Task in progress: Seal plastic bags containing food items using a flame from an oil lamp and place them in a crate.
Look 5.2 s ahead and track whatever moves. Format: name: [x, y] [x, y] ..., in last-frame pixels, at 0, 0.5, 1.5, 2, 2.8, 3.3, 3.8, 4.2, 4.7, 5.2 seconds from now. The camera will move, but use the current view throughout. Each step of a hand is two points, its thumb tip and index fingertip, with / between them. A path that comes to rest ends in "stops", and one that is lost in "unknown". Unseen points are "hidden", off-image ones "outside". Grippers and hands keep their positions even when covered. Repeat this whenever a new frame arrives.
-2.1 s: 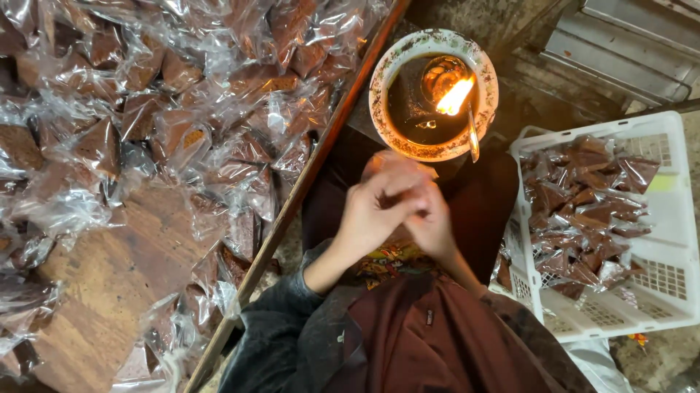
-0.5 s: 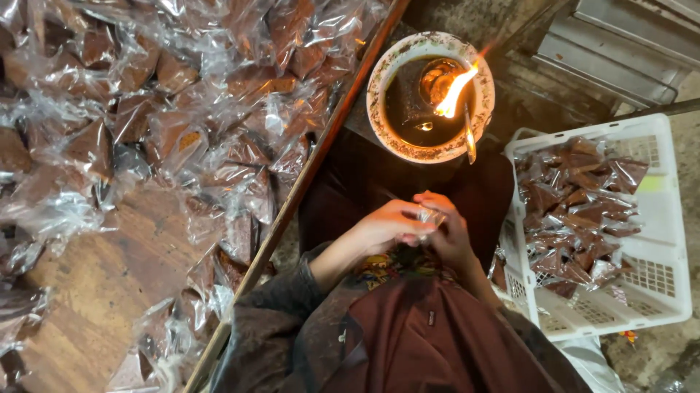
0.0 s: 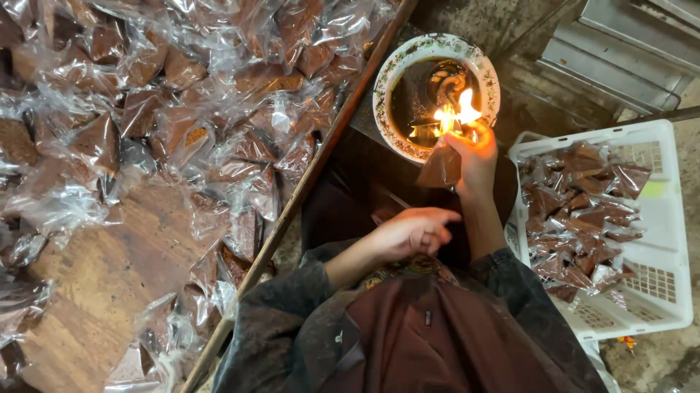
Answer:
brown food piece in clear plastic bag: [442, 164] [472, 179] hidden hidden hidden hidden hidden hidden hidden hidden
brown food piece in clear plastic bag: [312, 107] [312, 107] [402, 186] [433, 190] [422, 236] [442, 162] [452, 178] [564, 181] hidden hidden
brown food piece in clear plastic bag: [266, 81] [266, 81] [266, 81] [266, 81] [266, 81] [266, 81] [266, 81] [266, 81] [401, 190] [420, 187]
left hand: [442, 213]/[455, 215] [452, 205]/[447, 156] [382, 179]/[376, 180] [410, 197]/[416, 170] [422, 252]/[427, 244] [435, 218]/[463, 201] [428, 181]/[450, 167] [228, 92]/[232, 76] [397, 165]/[385, 170] [397, 173]/[387, 172]
right hand: [442, 137]/[463, 124] [458, 178]/[481, 158] [416, 203]/[427, 186] [462, 195]/[475, 193] [428, 217]/[431, 199] [452, 136]/[444, 139] [463, 178]/[464, 189] [544, 206]/[526, 185] [390, 208]/[409, 174] [450, 189]/[458, 188]

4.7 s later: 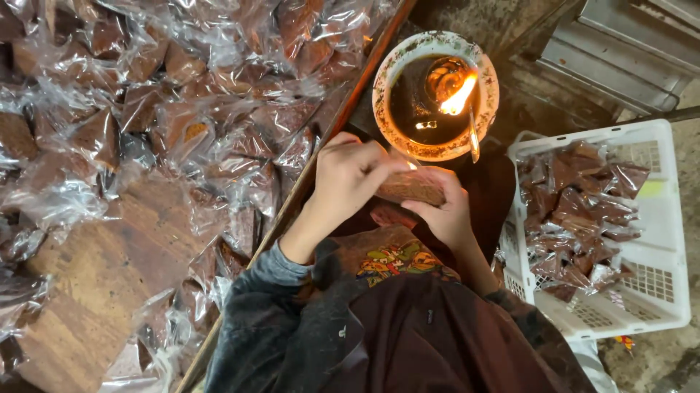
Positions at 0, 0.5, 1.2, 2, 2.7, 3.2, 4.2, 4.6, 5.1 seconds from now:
brown food piece in clear plastic bag: [409, 187] [428, 184] [446, 177] [450, 161] [446, 156] [532, 215] hidden hidden hidden
brown food piece in clear plastic bag: [295, 24] [295, 24] [295, 24] [295, 24] [295, 24] [302, 19] [453, 179] [472, 202] [462, 221]
left hand: [406, 161]/[393, 166] [405, 170]/[395, 169] [407, 166]/[392, 174] [449, 168]/[471, 156] [421, 165]/[427, 151] [322, 39]/[326, 14] [380, 154]/[392, 131] [441, 200]/[435, 193] [429, 245]/[435, 234]
right hand: [396, 206]/[416, 173] [457, 188]/[464, 188] [486, 188]/[498, 195] [456, 166]/[454, 157] [464, 163]/[472, 179] [546, 228]/[532, 205] [493, 189]/[499, 199] [481, 215]/[503, 197] [478, 198]/[495, 199]

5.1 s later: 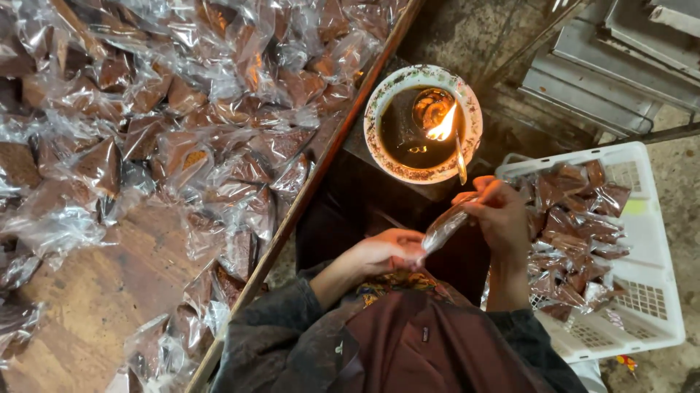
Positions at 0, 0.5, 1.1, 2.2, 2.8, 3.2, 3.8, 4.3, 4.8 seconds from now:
brown food piece in clear plastic bag: [446, 227] [443, 161] [436, 167] hidden hidden hidden hidden hidden hidden
brown food piece in clear plastic bag: hidden hidden hidden [392, 146] [402, 201] [427, 186] [442, 208] [425, 225] [427, 178]
left hand: [419, 253]/[425, 242] [433, 157]/[457, 161] [422, 185]/[422, 172] [377, 172]/[382, 176] [390, 203]/[380, 172] [392, 190]/[404, 174] [402, 199]/[373, 203] [426, 237]/[426, 230] [430, 246]/[456, 229]
right hand: [462, 205]/[478, 205] [452, 159]/[468, 144] [460, 179]/[489, 164] [397, 203]/[431, 150] [416, 218]/[424, 198] [456, 196]/[466, 195] [485, 219]/[499, 221] [421, 235]/[417, 212] [439, 154]/[439, 157]

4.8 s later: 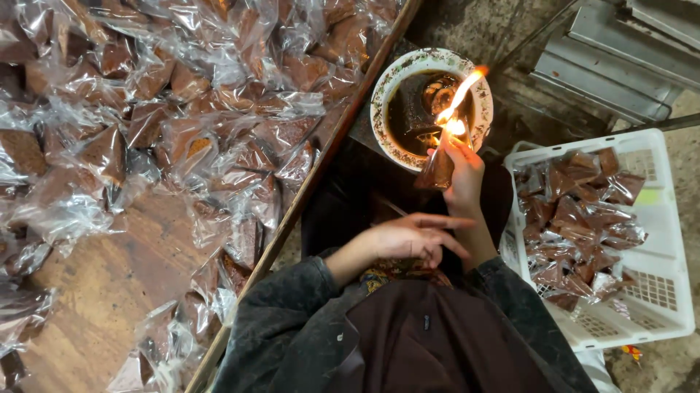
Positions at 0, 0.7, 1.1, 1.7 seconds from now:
brown food piece in clear plastic bag: [436, 168] [589, 210] hidden hidden
brown food piece in clear plastic bag: hidden hidden [239, 29] [422, 189]
left hand: [439, 237]/[465, 220] [415, 155]/[407, 106] [277, 50]/[278, 42] [426, 196]/[441, 165]
right hand: [449, 144]/[449, 146] [555, 213]/[566, 195] [488, 200]/[478, 187] [408, 207]/[425, 177]

